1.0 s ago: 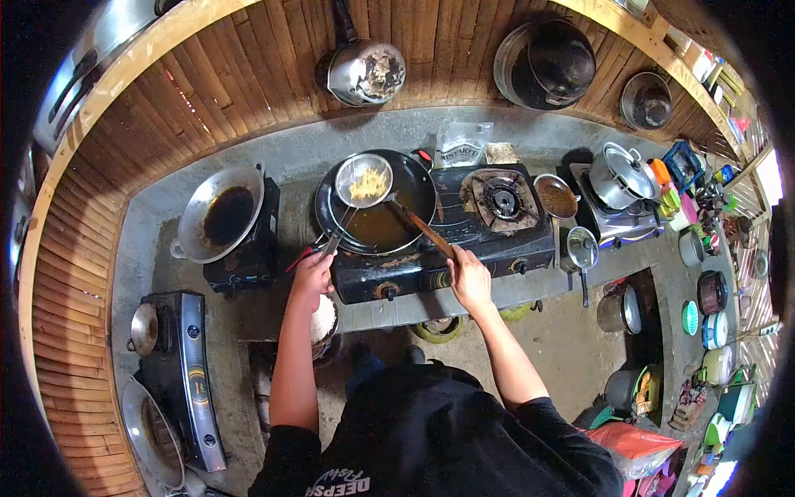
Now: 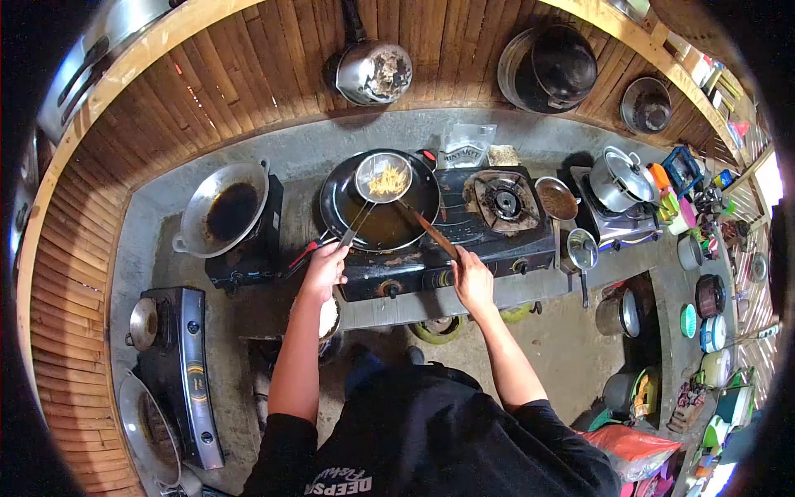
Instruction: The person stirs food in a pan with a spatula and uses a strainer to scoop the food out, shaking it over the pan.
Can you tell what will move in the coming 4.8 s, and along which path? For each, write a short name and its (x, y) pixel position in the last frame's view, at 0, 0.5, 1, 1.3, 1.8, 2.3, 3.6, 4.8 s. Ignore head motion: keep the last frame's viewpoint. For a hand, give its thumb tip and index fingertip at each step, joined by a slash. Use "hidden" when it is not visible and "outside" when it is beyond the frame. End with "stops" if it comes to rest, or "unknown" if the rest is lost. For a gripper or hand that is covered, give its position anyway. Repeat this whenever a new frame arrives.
metal mesh strainer with fried food: (383, 179) (392, 176) (391, 177) (394, 162) (387, 174) (390, 178) (390, 167) (403, 173)
left hand: (346, 246)/(352, 244) (354, 246)/(360, 247) (353, 243)/(359, 245) (350, 240)/(355, 241) (349, 244)/(355, 243) (352, 244)/(358, 245) (350, 243)/(355, 242) (366, 236)/(363, 238)
right hand: (455, 262)/(460, 247) (454, 263)/(458, 248) (454, 263)/(459, 247) (458, 264)/(462, 248) (456, 264)/(460, 248) (455, 263)/(460, 247) (459, 263)/(463, 248) (452, 245)/(456, 233)

